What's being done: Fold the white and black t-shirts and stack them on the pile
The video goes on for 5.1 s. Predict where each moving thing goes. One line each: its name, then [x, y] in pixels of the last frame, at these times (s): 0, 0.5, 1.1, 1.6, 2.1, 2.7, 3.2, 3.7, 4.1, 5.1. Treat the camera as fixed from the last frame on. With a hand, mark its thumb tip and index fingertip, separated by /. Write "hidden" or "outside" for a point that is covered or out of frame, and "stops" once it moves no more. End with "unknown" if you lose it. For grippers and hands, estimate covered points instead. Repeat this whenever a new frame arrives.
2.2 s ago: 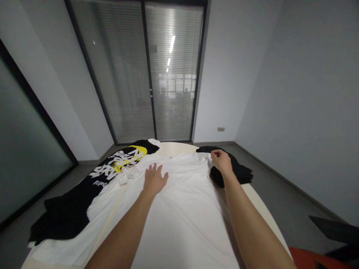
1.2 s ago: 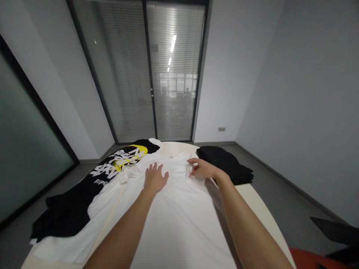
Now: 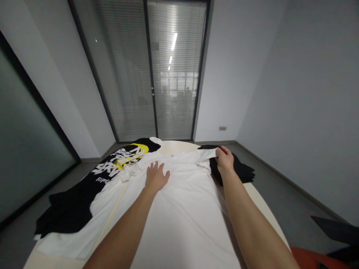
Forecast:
white t-shirt: [182, 205] [182, 205] [183, 204] [182, 203] [181, 203] [180, 203] [176, 206] [174, 210] [176, 207] [173, 203]
right hand: [216, 150]/[220, 146] [212, 154]/[223, 146] [220, 153]/[222, 147] [214, 159]/[208, 151] [196, 171]/[189, 164] [196, 166]/[193, 160] [193, 167]/[194, 164] [192, 171]/[195, 165] [195, 159]/[199, 157] [186, 155]/[187, 155]

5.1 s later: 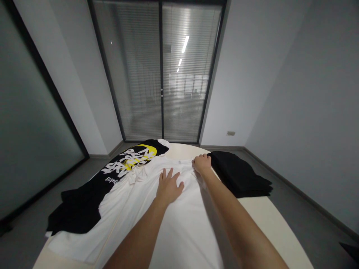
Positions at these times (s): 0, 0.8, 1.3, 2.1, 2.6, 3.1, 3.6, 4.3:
white t-shirt: [179, 211] [179, 213] [183, 218] [185, 222] [184, 220] stops
left hand: [182, 183]/[179, 173] [180, 180]/[178, 170] [188, 186]/[185, 176] [208, 209]/[212, 198] [231, 249]/[232, 218] [230, 236]/[230, 222] [220, 220]/[223, 217] [215, 219]/[210, 197]
right hand: [194, 160]/[196, 161] [202, 179]/[203, 170] [219, 179]/[219, 178] [222, 182]/[213, 175] [219, 180]/[214, 173] [216, 177]/[217, 178] [209, 183]/[209, 186] [228, 186]/[224, 187]

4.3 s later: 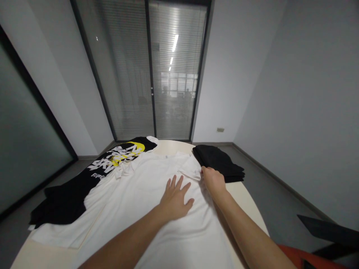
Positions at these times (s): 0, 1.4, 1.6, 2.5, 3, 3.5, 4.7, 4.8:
white t-shirt: [166, 205] [165, 204] [164, 203] [166, 204] [167, 211] [166, 217] stops
left hand: [193, 201]/[190, 184] [180, 182]/[178, 170] [180, 182]/[178, 171] unknown
right hand: [206, 173]/[203, 175] [183, 167]/[183, 163] [180, 159]/[181, 157] [191, 157]/[189, 156] [195, 176]/[191, 172] [196, 179]/[200, 178] [192, 178]/[194, 177] [191, 178]/[194, 177]

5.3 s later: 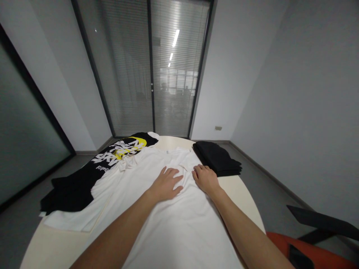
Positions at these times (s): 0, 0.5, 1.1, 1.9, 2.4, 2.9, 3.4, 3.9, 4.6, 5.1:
white t-shirt: [169, 204] [170, 204] [169, 203] [169, 203] [168, 203] [168, 201] [166, 201] [161, 199] [159, 199] [157, 199]
left hand: [182, 187]/[184, 178] [180, 187]/[184, 178] [182, 192]/[185, 177] [181, 191]/[184, 176] [185, 189]/[189, 180] [202, 245]/[212, 215] [192, 196]/[193, 185] [182, 189]/[180, 173] [180, 180]/[183, 173] [177, 180]/[176, 173]
right hand: [194, 171]/[195, 170] [194, 170]/[195, 170] [201, 170]/[204, 172] [204, 166]/[200, 161] [200, 169]/[198, 162] [200, 169]/[197, 162] [199, 168]/[194, 159] [186, 179]/[184, 168] [195, 207]/[199, 204] [184, 199]/[183, 199]

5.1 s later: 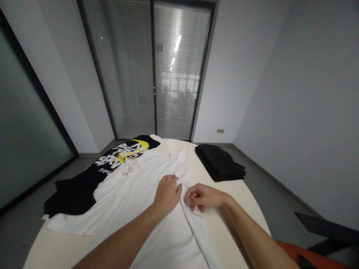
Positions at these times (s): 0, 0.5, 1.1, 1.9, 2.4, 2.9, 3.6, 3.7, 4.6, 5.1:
white t-shirt: [159, 203] [157, 200] [155, 195] [152, 195] [152, 195] [154, 197] [167, 197] [168, 197] [164, 204] [160, 203]
left hand: [179, 184]/[179, 177] [180, 190]/[180, 178] [180, 190]/[181, 175] [178, 184]/[173, 172] [177, 186]/[176, 173] [179, 185]/[176, 175] [184, 172]/[182, 165] [184, 171]/[182, 163] [208, 248]/[213, 242] outside/[213, 268]
right hand: [188, 204]/[186, 204] [189, 163]/[188, 164] [180, 149]/[182, 150] [176, 152]/[175, 150] [179, 150]/[178, 151] [176, 161]/[175, 163] [179, 160]/[178, 155] [180, 157]/[180, 153] [192, 178]/[188, 173] [195, 179]/[191, 174]

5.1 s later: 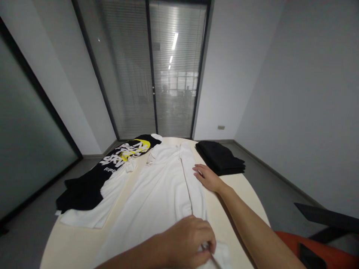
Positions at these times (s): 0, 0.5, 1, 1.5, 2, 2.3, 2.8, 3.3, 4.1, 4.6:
left hand: [211, 259]/[214, 253] outside outside outside outside outside outside outside [198, 242]/[198, 243] [197, 256]/[196, 250]
right hand: [196, 174]/[192, 170] [195, 170]/[193, 168] [197, 171]/[200, 174] [194, 171]/[198, 173] [188, 172]/[188, 176] [185, 178]/[187, 180] [189, 173]/[189, 174] [191, 175]/[186, 172] [187, 175]/[182, 174] [187, 175]/[182, 174]

